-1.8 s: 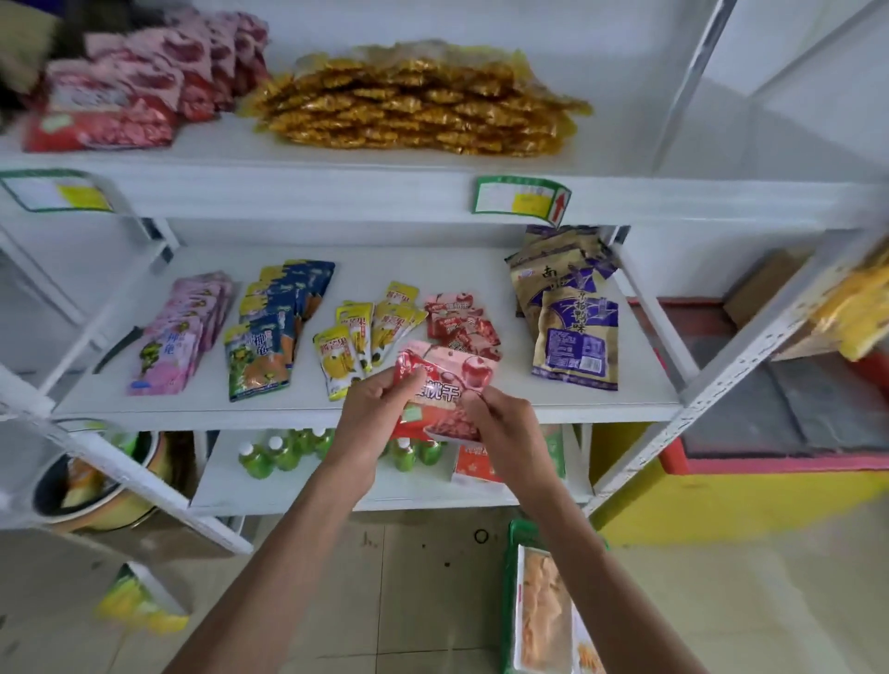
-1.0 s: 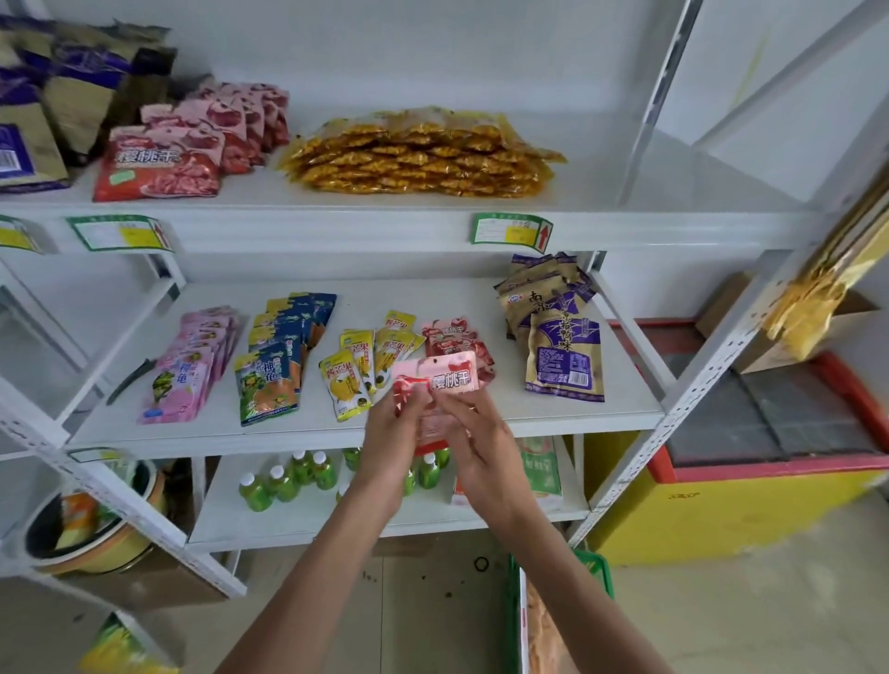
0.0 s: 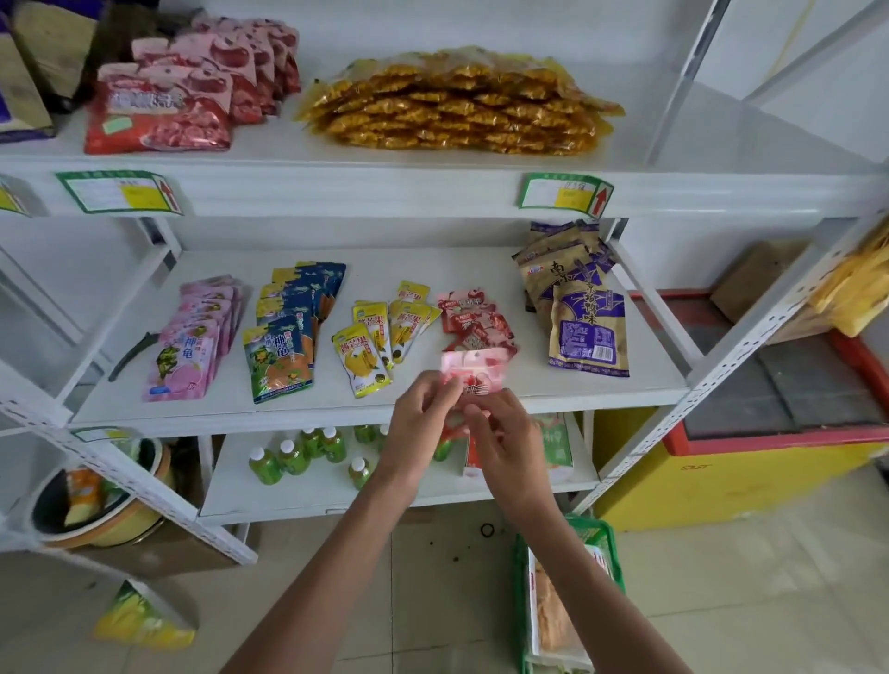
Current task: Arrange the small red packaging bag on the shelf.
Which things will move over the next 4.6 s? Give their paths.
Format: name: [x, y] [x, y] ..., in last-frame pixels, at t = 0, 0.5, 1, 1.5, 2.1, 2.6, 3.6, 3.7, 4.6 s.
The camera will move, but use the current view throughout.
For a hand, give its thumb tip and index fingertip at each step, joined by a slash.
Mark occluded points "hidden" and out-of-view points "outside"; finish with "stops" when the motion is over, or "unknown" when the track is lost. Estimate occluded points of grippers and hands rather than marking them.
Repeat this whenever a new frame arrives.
small red dried-cherry packet: [472, 385] [466, 382] [475, 367] [473, 348] hidden hidden hidden hidden [475, 326]
small red dried-cherry packet: [486, 338] [486, 338] [486, 338] [526, 294] [494, 369] [471, 416] [514, 402] [520, 402] [471, 359]
left hand: [460, 377]/[465, 378] [462, 369]/[456, 371] [473, 367]/[453, 365] [467, 351]/[445, 347] [474, 341]/[478, 359] [452, 389]/[462, 402] [485, 396]/[502, 394] [488, 399]/[493, 394] [467, 358]/[450, 351]
right hand: [474, 403]/[459, 404] [487, 390]/[490, 395] [507, 342]/[502, 346] [557, 298]/[551, 305] [538, 361]/[530, 370] [517, 414]/[513, 445] [549, 420]/[547, 412] [550, 422]/[545, 426] [492, 377]/[477, 360]

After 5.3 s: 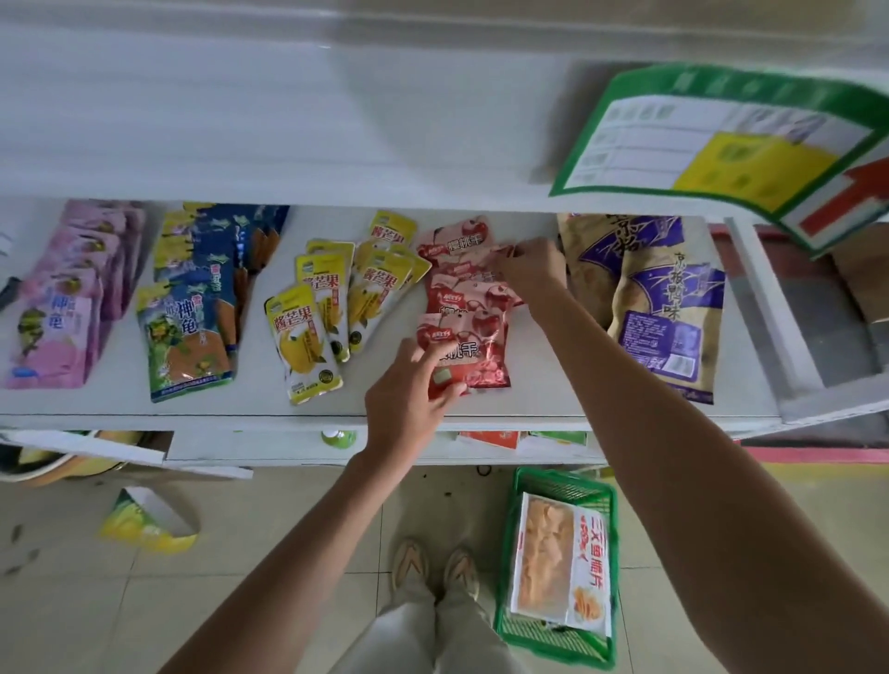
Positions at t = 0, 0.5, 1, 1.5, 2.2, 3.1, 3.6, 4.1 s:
small red dried-cherry packet: [479, 267] [492, 338] [497, 380] [467, 356] [461, 357] [460, 327] hidden hidden
small red dried-cherry packet: [456, 240] [456, 240] [456, 240] [456, 240] [456, 240] [497, 242] [452, 372] [475, 371]
left hand: [463, 380]/[447, 340] [462, 306]/[464, 307] [444, 331]/[424, 331] [455, 328]/[462, 324] [466, 349]/[437, 345] [444, 326]/[431, 320] [440, 344]/[452, 349] [471, 374]/[466, 360]
right hand: [482, 253]/[500, 266] [514, 300]/[514, 307] [530, 356]/[525, 381] [503, 363]/[509, 362] [479, 363]/[511, 366] [549, 213]/[549, 218] [480, 378]/[507, 358] [448, 406]/[443, 388]

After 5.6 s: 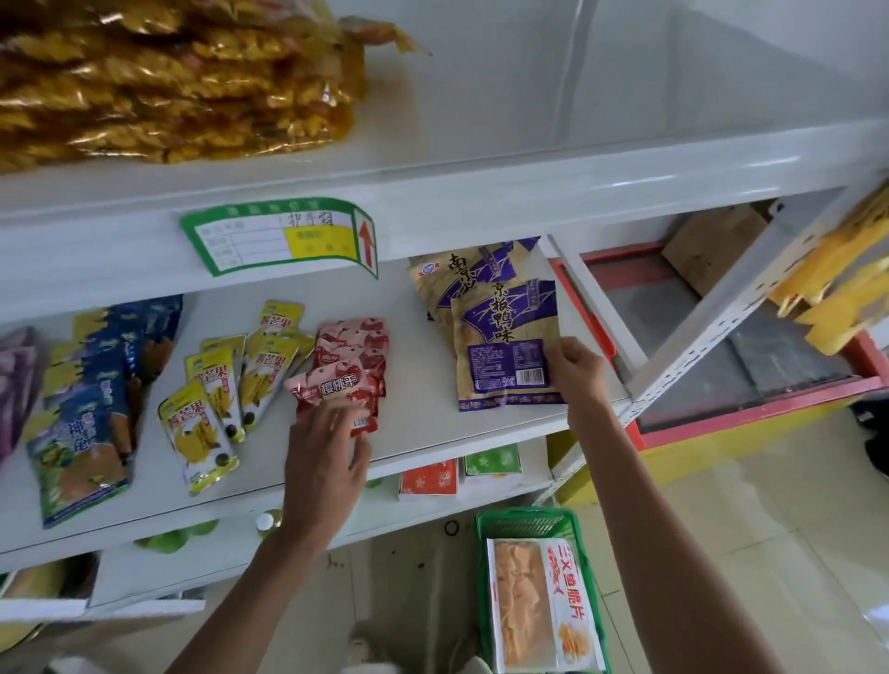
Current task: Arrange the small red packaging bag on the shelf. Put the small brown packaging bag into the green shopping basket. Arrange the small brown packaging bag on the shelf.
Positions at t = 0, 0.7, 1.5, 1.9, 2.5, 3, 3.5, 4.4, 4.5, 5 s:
brown and purple snack bag: [507, 343] [392, 665] outside outside [504, 646] [541, 516] [533, 521] hidden hidden hidden
brown and purple snack bag: [464, 278] [464, 278] [464, 278] [464, 278] [464, 278] [464, 278] [464, 278] [464, 278] [464, 278] [477, 319]
left hand: [362, 436]/[362, 414] [345, 589]/[375, 585] outside outside [483, 642]/[477, 629] [526, 516]/[521, 524] [521, 516]/[512, 507] [580, 490]/[545, 440] [531, 456]/[506, 416] [467, 357]/[450, 344]
right hand: [547, 345]/[542, 353] outside/[460, 669] outside outside outside/[518, 662] [562, 525]/[560, 520] [551, 523]/[551, 522] [605, 444]/[594, 421] [555, 406]/[556, 383] [514, 363]/[518, 357]

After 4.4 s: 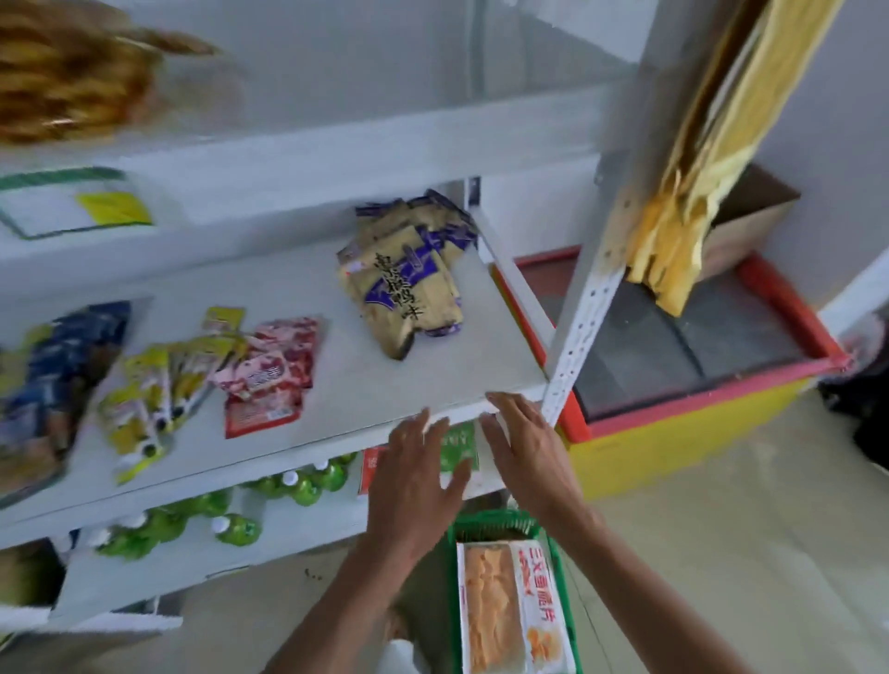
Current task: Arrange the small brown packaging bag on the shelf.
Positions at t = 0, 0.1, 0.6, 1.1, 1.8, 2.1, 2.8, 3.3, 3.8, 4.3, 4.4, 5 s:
brown and purple snack bag: [400, 289] [400, 289] [397, 311] [409, 376] [395, 364] [406, 357] [394, 320] [395, 318] [405, 310] [389, 268] stops
brown and purple snack bag: hidden hidden hidden [383, 256] [383, 256] [383, 256] [377, 249] [442, 231] [463, 221] [400, 368] stops
left hand: [469, 458]/[445, 415] [429, 430]/[410, 396] [377, 344]/[365, 334] [379, 383]/[371, 391] [352, 369]/[381, 367] [364, 365]/[381, 367] [399, 354]/[368, 332] [398, 356]/[369, 341] [400, 334]/[375, 336] [360, 403]/[367, 398] [352, 408]/[358, 408] [356, 387]/[330, 392]
right hand: [487, 411]/[489, 394] [449, 381]/[456, 361] [426, 348]/[432, 343] [445, 418]/[455, 410] [449, 402]/[452, 371] [442, 388]/[448, 384] [430, 274]/[434, 281] [489, 231]/[486, 235] [514, 219]/[511, 224] [455, 383]/[449, 392] [447, 390]/[442, 400] [451, 406]/[443, 409]

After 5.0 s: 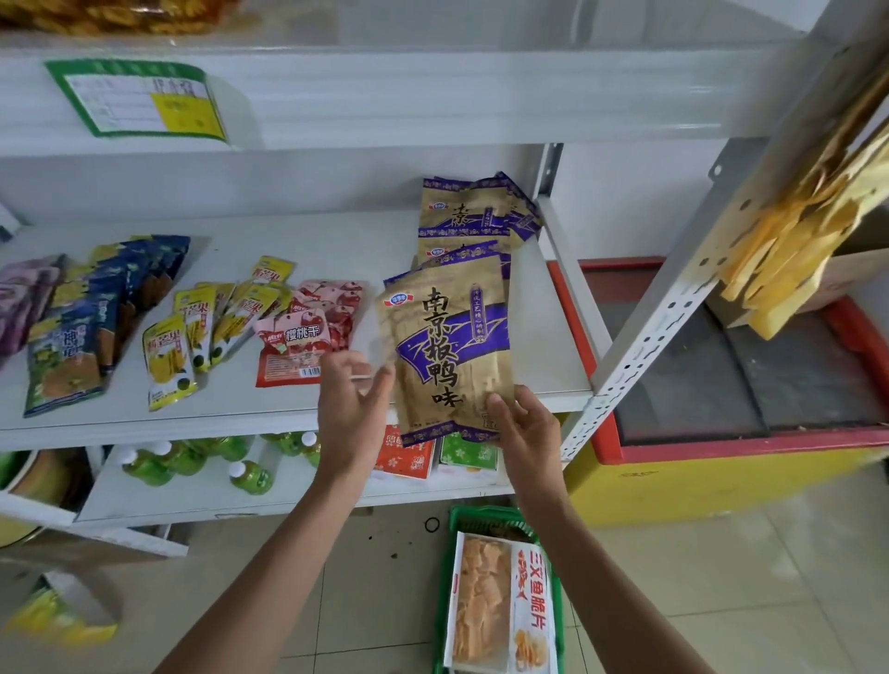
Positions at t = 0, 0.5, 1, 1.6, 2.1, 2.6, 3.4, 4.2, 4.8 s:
brown and purple snack bag: [447, 347] [425, 352] [457, 316] [462, 316] [462, 320] [461, 318] [476, 277] stops
brown and purple snack bag: [464, 208] [464, 208] [464, 208] [464, 208] [467, 197] [498, 163] [518, 448] [498, 414] [462, 395]
left hand: [398, 359]/[371, 359] [408, 325]/[420, 339] [457, 316]/[459, 328] [456, 335]/[439, 315] [472, 349]/[458, 314] [468, 347]/[454, 311] [452, 353]/[488, 376] [426, 338]/[391, 351] [429, 339]/[439, 361]
right hand: [493, 398]/[483, 400] [472, 397]/[480, 377] [439, 411]/[440, 384] [457, 362]/[477, 340] [507, 192]/[511, 204] [555, 127]/[550, 116] [578, 358]/[575, 359] [510, 422]/[518, 415] [500, 425]/[514, 422]

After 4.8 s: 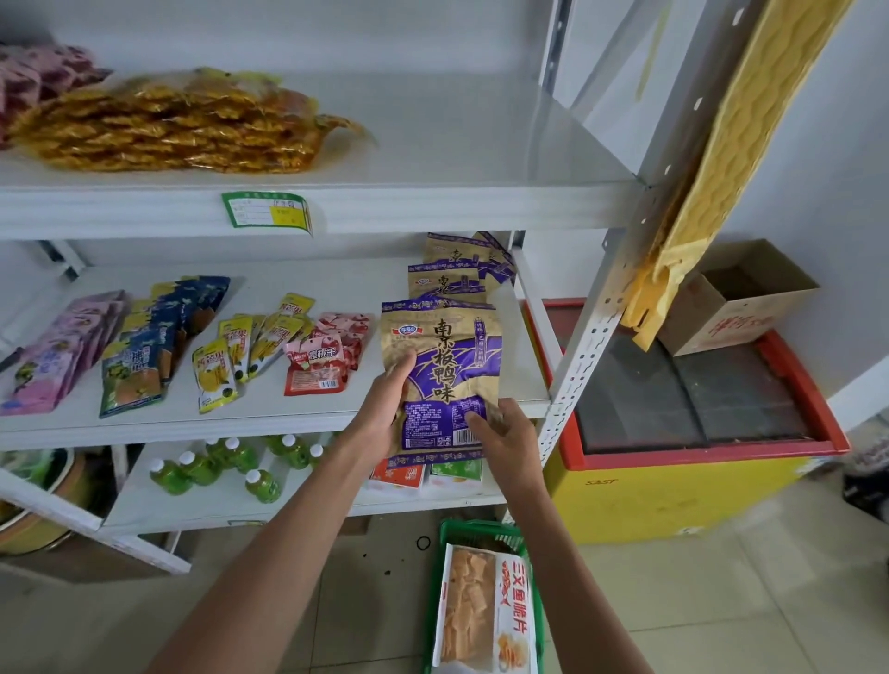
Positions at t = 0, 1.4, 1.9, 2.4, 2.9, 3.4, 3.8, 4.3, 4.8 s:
brown and purple snack bag: [442, 379] [458, 328] [448, 322] [446, 325] hidden hidden hidden hidden hidden
brown and purple snack bag: [457, 250] [457, 250] [461, 253] [495, 230] [458, 342] [514, 447] [555, 459] [567, 434] [481, 371]
left hand: [422, 350]/[428, 368] [459, 362]/[438, 332] [456, 356]/[433, 329] [449, 355]/[427, 329] [416, 334]/[423, 343] [440, 403]/[425, 406] [475, 392]/[480, 404] [459, 375]/[439, 382] [451, 361]/[452, 386]
right hand: [470, 410]/[481, 410] [501, 326]/[501, 336] [478, 278]/[483, 275] [528, 218]/[532, 216] [492, 362]/[486, 366] [514, 456]/[510, 444] [507, 479]/[514, 447] [523, 458]/[534, 446] [463, 430]/[481, 405]

